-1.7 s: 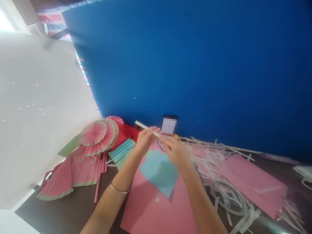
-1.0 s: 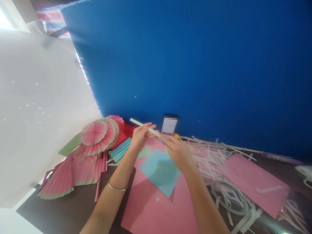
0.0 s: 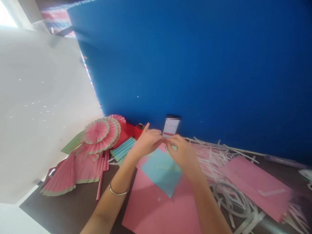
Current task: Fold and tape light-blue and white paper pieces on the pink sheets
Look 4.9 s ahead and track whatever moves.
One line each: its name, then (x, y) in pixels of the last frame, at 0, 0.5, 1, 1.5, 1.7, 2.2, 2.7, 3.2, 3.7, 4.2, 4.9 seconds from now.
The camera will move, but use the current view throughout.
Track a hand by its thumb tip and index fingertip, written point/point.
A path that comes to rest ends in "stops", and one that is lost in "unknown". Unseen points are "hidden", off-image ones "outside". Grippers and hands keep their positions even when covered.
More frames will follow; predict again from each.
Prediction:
thin white tape roll: (171, 148) (170, 150) (171, 150) (183, 146) (187, 146) (187, 154) (188, 156) (180, 157) (176, 155) (177, 152) (177, 152)
pale green paper strip: (157, 136) (157, 137) (158, 138) (157, 137) (153, 145) hidden hidden hidden hidden hidden hidden
pale green paper strip: hidden hidden hidden hidden hidden hidden (164, 153) (167, 141) (168, 137) stops
left hand: (163, 140)/(166, 141) (163, 141)/(164, 142) (163, 142)/(164, 144) (157, 135)/(157, 139) (151, 145)/(151, 149) (158, 168)/(159, 166) (158, 156)/(164, 156) (162, 137)/(164, 133) (167, 139)/(168, 133) (169, 140)/(171, 136) (167, 140)/(168, 139)
right hand: (168, 141)/(164, 142) (168, 141)/(164, 137) (169, 143)/(166, 143) (194, 136)/(190, 133) (193, 134)/(190, 133) (187, 138)/(183, 138) (184, 142)/(181, 142) (176, 143)/(171, 144) (173, 141)/(174, 126) (173, 139)/(172, 130) (174, 141)/(171, 134)

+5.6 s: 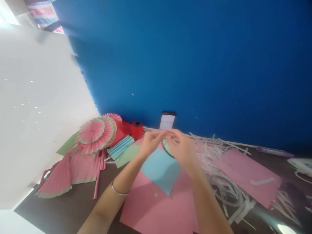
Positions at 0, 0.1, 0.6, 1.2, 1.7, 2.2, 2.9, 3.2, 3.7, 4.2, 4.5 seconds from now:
thin white tape roll: (169, 147) (169, 147) (166, 143) (165, 142) (165, 141) (164, 140) (159, 142) stops
pale green paper strip: (156, 130) (156, 130) (158, 130) (153, 129) (157, 128) (154, 127) (151, 126) (149, 125) (145, 123) stops
left hand: (166, 132)/(171, 135) (164, 131)/(169, 134) (153, 124)/(156, 128) (148, 123)/(150, 127) (152, 121)/(159, 126) (154, 124)/(158, 126) (151, 120)/(155, 122) (147, 118)/(152, 121) (139, 115)/(145, 117) (153, 121)/(155, 118) (150, 120)/(152, 119)
right hand: (167, 135)/(165, 130) (166, 135)/(164, 130) (166, 137)/(162, 132) (167, 139)/(158, 132) (167, 136)/(161, 131) (165, 138)/(158, 131) stops

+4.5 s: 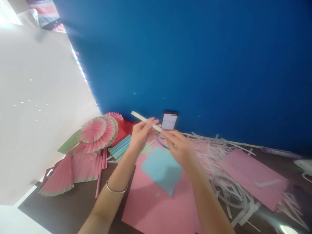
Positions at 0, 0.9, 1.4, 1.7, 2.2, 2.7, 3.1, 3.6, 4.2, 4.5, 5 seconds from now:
thin white tape roll: (163, 141) (168, 145) (173, 140) (173, 142) (172, 141) (171, 141) (171, 142) (197, 150) (186, 145) (176, 143) (171, 150)
pale green paper strip: (147, 121) (146, 122) (147, 128) (146, 130) (149, 131) (159, 137) (157, 142) (148, 129) hidden hidden hidden
left hand: (152, 120)/(155, 118) (144, 116)/(149, 115) (137, 117)/(136, 108) (160, 133)/(164, 134) (161, 136)/(163, 138) (163, 135)/(163, 139) (169, 134)/(166, 140) (151, 120)/(154, 125) (178, 142)/(186, 139) (170, 134)/(177, 133) (172, 146)/(177, 146)
right hand: (168, 138)/(159, 130) (166, 136)/(165, 132) (171, 135)/(169, 136) (170, 135)/(168, 136) (169, 135)/(166, 135) (168, 138)/(164, 137) (170, 140)/(166, 137) (191, 162)/(189, 148) (239, 140)/(239, 113) (227, 129)/(196, 114) (180, 137)/(190, 157)

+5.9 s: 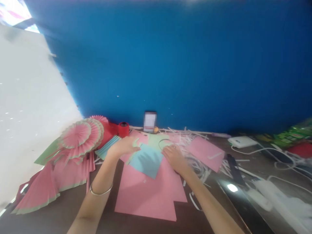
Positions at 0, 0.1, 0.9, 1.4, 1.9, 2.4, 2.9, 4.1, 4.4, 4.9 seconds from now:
light-blue paper sheet: (147, 161) (147, 161) (149, 156) (150, 153) stops
thin white tape roll: (166, 144) (174, 142) (177, 143) stops
pale green paper strip: (134, 144) hidden hidden hidden (150, 162) (162, 160) (166, 166) (151, 159) (151, 159) (157, 168)
left hand: (140, 147)/(139, 137) (141, 149)/(140, 140) (129, 159)/(133, 156) (124, 153)/(123, 153) (147, 168)/(151, 168) (149, 166)/(147, 163) (152, 169)/(151, 168) (149, 173)/(154, 172) stops
right hand: (164, 152)/(162, 155) (171, 152)/(168, 152) (164, 171)/(156, 168) (165, 169)/(157, 168) (157, 173)/(150, 166) (158, 173)/(153, 165) (158, 176)/(151, 171) (158, 176)/(151, 173) (157, 173)/(152, 173) (183, 158)/(183, 156)

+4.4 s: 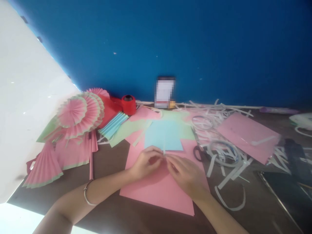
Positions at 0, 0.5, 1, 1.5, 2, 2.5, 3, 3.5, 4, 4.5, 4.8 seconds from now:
light-blue paper sheet: (163, 135) (163, 135) (163, 135) (163, 135) (166, 136) (158, 131) (170, 153) (165, 148) (174, 153) (168, 156) (168, 156)
pale green paper strip: (164, 143) (173, 155) (170, 157) (172, 157) (202, 139) (201, 141) (203, 142) (205, 142) (189, 147) (158, 133) (158, 135)
left hand: (161, 159)/(165, 160) (163, 160)/(165, 160) (164, 164)/(164, 163) (164, 167)/(167, 165) (150, 148)/(160, 141) (152, 149)/(151, 137) (164, 156)/(160, 147) (165, 153)/(164, 141) (164, 163)/(167, 148) (153, 144)/(154, 138) (151, 139)/(149, 136)
right hand: (171, 162)/(165, 160) (214, 144)/(213, 141) unknown

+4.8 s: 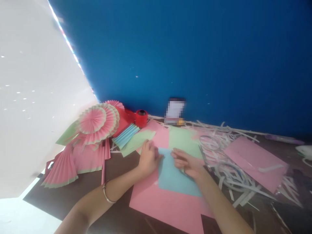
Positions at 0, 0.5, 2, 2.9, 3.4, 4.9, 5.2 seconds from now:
light-blue paper sheet: (178, 173) (177, 183) (179, 185) stops
pale green paper strip: (170, 151) (174, 156) (175, 158) (178, 165) (178, 164) (177, 157) (178, 157)
left hand: (161, 154)/(159, 150) (168, 153)/(170, 154) (167, 155)/(172, 155) (167, 155)/(171, 156) stops
right hand: (174, 151)/(177, 154) (173, 154)/(174, 159) (169, 153)/(172, 159) (169, 154)/(171, 159) (169, 154)/(171, 159) (172, 154)/(171, 155) (173, 155)/(171, 159)

